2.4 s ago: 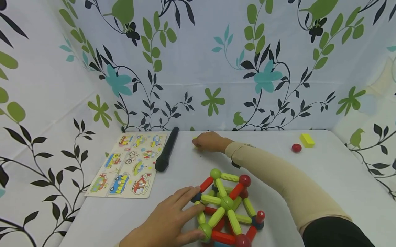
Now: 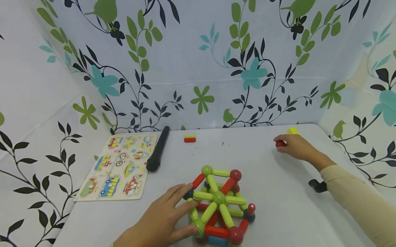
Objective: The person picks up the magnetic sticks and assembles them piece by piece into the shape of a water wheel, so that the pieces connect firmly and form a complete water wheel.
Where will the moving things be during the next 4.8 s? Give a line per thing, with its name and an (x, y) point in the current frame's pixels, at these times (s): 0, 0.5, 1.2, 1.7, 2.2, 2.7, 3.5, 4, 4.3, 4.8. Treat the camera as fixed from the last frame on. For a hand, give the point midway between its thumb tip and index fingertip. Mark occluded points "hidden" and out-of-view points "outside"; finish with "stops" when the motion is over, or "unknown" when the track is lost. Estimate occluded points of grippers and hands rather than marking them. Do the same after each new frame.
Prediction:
red magnetic ball: (280, 143) (260, 184) (253, 202) (252, 201) (252, 202) stops
right hand: (272, 146) (253, 184) (243, 204) (243, 203) (244, 203) (244, 204) (243, 205) (245, 181) (217, 145) (187, 144)

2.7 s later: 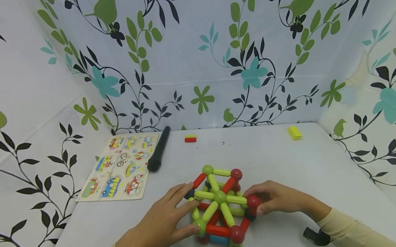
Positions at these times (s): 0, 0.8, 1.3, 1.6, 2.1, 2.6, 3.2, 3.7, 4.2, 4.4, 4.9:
red magnetic stick: (191, 140) (191, 140) (191, 140) (191, 140) (188, 141) (187, 141) (192, 144) (239, 161) (244, 189) stops
right hand: (245, 203) (244, 204) (246, 180) (218, 144) (188, 144) (187, 142) (192, 147) (232, 161) (239, 185) (238, 185) (239, 181)

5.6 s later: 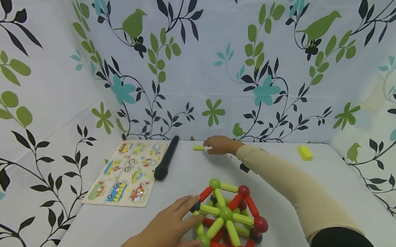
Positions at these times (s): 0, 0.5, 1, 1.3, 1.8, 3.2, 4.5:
lime green magnetic stick: (199, 148) (199, 152) (232, 165) (249, 196) (250, 242) hidden hidden
right hand: (203, 149) (200, 152) (230, 167) (245, 200) (245, 242) (241, 246) (242, 246)

